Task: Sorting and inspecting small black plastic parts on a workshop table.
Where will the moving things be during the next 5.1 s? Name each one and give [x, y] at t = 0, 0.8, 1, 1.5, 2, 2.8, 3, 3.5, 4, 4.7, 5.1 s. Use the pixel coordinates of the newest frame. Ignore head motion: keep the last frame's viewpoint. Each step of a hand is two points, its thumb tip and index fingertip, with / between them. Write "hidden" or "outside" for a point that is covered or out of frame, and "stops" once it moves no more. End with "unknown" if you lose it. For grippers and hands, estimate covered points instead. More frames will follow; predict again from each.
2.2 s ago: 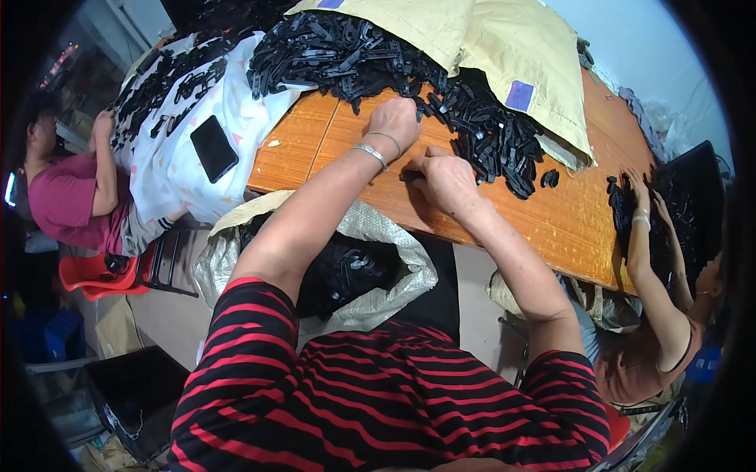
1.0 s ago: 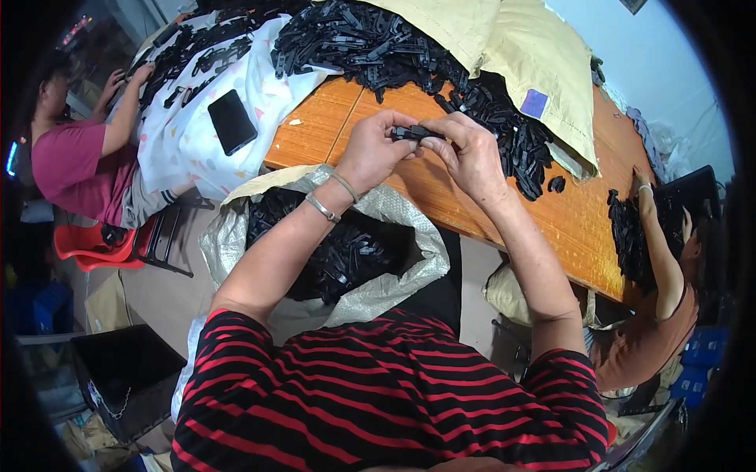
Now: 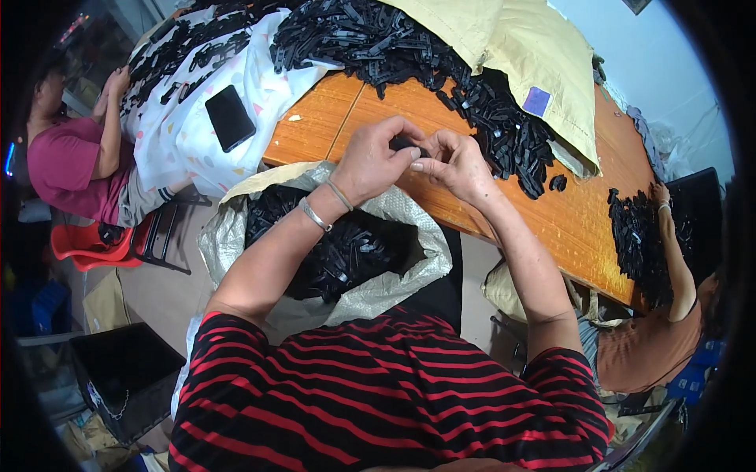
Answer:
long black plastic part: [402, 144] [396, 141] [410, 145] [397, 140] [394, 151] [385, 168] hidden hidden hidden hidden hidden
short black plastic part: [421, 151] [419, 146] [431, 134] [420, 141] [418, 155] [408, 166] hidden hidden hidden hidden hidden
left hand: [416, 153]/[417, 140] [407, 149]/[409, 135] [411, 147]/[414, 141] [406, 147]/[408, 132] [408, 151]/[407, 148] [383, 175]/[382, 168] [328, 201]/[333, 187] [349, 74]/[348, 50] [378, 103]/[386, 88] [378, 79]/[367, 53] [389, 114]/[392, 89]
right hand: [410, 165]/[421, 155] [419, 155]/[423, 151] [435, 140]/[432, 139] [415, 149]/[419, 134] [410, 169]/[414, 151] [397, 178]/[402, 158] [352, 237]/[353, 215] [553, 399]/[470, 433] [604, 362]/[511, 449] [514, 323]/[475, 340] [481, 128]/[479, 114]

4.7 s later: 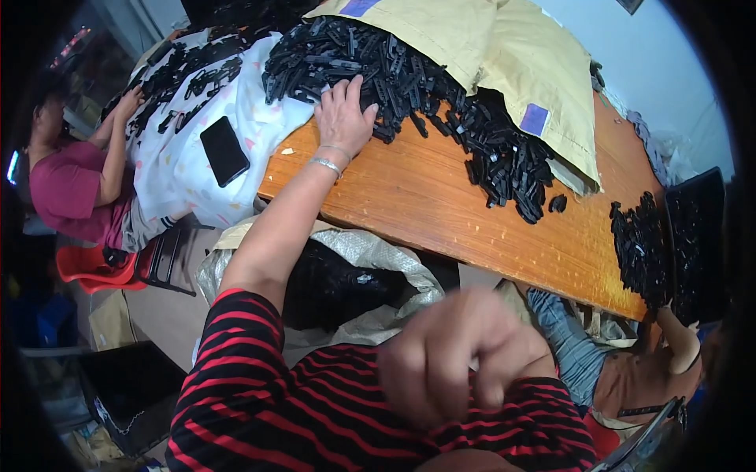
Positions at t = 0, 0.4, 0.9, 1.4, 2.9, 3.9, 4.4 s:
short black plastic part: hidden [472, 142] [437, 162] [433, 184] [402, 179] hidden hidden
short black plastic part: hidden hidden hidden hidden hidden [481, 182] [441, 187]
left hand: [372, 105]/[360, 78] [384, 142]/[385, 117] [367, 171]/[374, 160] [381, 167]/[378, 159] [401, 193]/[401, 165] [337, 179]/[338, 168] [350, 181]/[346, 172]
right hand: [486, 387]/[452, 396] [477, 152]/[475, 137] [440, 168]/[440, 157] [439, 190]/[442, 184] [407, 192]/[414, 181] [478, 190]/[488, 181] [437, 190]/[438, 174]

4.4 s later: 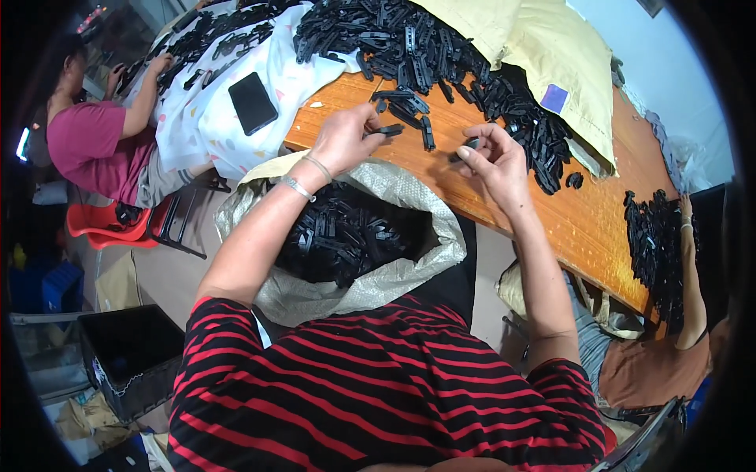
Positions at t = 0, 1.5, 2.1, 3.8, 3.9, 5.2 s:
long black plastic part: [389, 130] [396, 143] [386, 168] hidden hidden hidden
short black plastic part: [465, 149] [408, 148] hidden hidden hidden hidden
left hand: [376, 138]/[373, 129] [415, 159]/[414, 136] [391, 168]/[395, 170] [402, 136]/[405, 115] [402, 136]/[404, 114] [336, 189]/[336, 186]
right hand: [461, 151]/[462, 136] [415, 155]/[423, 138] [397, 196]/[403, 181] [414, 139]/[413, 119] [413, 140]/[413, 120] [488, 164]/[491, 159]

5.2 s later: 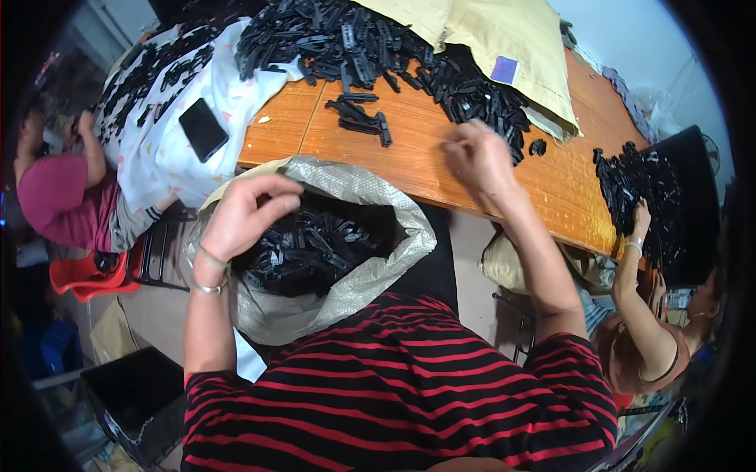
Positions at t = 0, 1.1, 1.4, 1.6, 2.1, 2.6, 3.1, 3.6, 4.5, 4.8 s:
long black plastic part: [358, 125] [387, 135] [382, 134] [378, 136] [375, 141] [364, 130] [367, 139] hidden hidden hidden
short black plastic part: hidden [405, 131] [397, 131] [394, 130] [397, 127] [383, 136] [378, 141] hidden hidden hidden
long black plastic part: [354, 113] [354, 113] [354, 113] [354, 113] [354, 113] [354, 113] [354, 113] [354, 113] [398, 138] [403, 130]
short black plastic part: hidden hidden hidden hidden hidden hidden hidden hidden [458, 153] [435, 126]
left hand: [297, 200]/[296, 197] [386, 140]/[386, 127] [385, 141]/[391, 132] [386, 141]/[394, 133] [372, 137]/[364, 111] [373, 138]/[365, 106] [381, 149]/[375, 110] [338, 169]/[343, 169] [385, 129]/[386, 126] [402, 137]/[402, 125]
right hand: [447, 148]/[450, 143] [401, 142]/[410, 140] [392, 142]/[407, 137] [393, 142]/[408, 139] [396, 141]/[401, 127] [389, 145]/[394, 133] [379, 155]/[388, 128] [369, 190]/[371, 168] [466, 160]/[469, 149] [440, 138]/[444, 127]

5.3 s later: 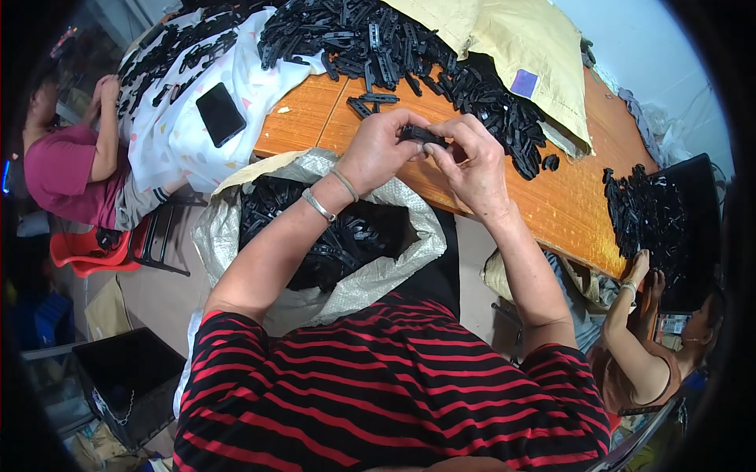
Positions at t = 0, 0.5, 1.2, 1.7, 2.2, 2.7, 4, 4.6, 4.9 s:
long black plastic part: [413, 133] [411, 137] [417, 146] [376, 171] hidden hidden hidden hidden hidden
short black plastic part: [433, 139] [435, 143] [433, 150] [399, 180] hidden hidden hidden hidden hidden
long black plastic part: [359, 109] [359, 109] [359, 109] [359, 109] [359, 109] [364, 115] [360, 119] [357, 125] hidden
short black plastic part: hidden hidden hidden hidden hidden [490, 120] [382, 126] [368, 131] hidden
left hand: [422, 145]/[428, 128] [422, 150]/[426, 129] [424, 155]/[431, 130] [389, 174]/[395, 166] [314, 212]/[322, 214] [354, 117]/[360, 107] [378, 133]/[376, 97] [373, 134]/[369, 103] [329, 182]/[336, 172]
right hand: [434, 146]/[437, 131] [435, 151]/[439, 137] [418, 159]/[438, 145] [383, 192]/[403, 179] [488, 145]/[490, 134] [489, 135]/[489, 125] [388, 137]/[393, 125] [371, 146]/[383, 131] [355, 188]/[371, 172]

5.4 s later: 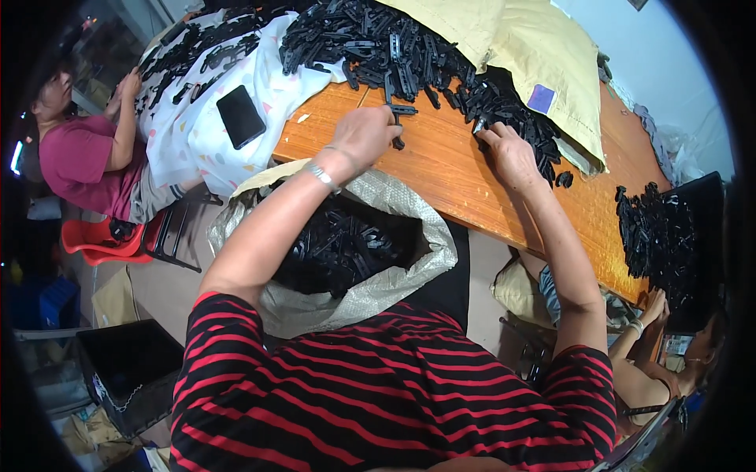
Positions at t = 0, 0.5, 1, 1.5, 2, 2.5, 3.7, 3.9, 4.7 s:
long black plastic part: [396, 135] [416, 128] [409, 136] [404, 135] [403, 139] [388, 152] hidden hidden hidden
short black plastic part: [482, 139] [457, 142] [433, 149] [422, 139] [419, 146] [396, 155] hidden hidden hidden
long black plastic part: [403, 110] [403, 110] [403, 110] [403, 110] [403, 110] [403, 110] [408, 123] [407, 123] [402, 129]
short black plastic part: hidden hidden hidden hidden hidden hidden [455, 126] [437, 129] [413, 133]
left hand: [396, 130]/[389, 127] [403, 140]/[395, 131] [411, 141]/[409, 125] [412, 149]/[409, 131] [413, 157]/[413, 135] [405, 160]/[401, 154] [397, 121]/[395, 113] [407, 129]/[407, 116] [420, 142]/[414, 123]
right hand: [494, 146]/[484, 133] [460, 144]/[455, 131] [430, 152]/[433, 137] [421, 150]/[420, 130] [418, 160]/[425, 141] [394, 171]/[411, 154] [454, 133]/[463, 132] [439, 136]/[441, 132] [419, 143]/[427, 130]

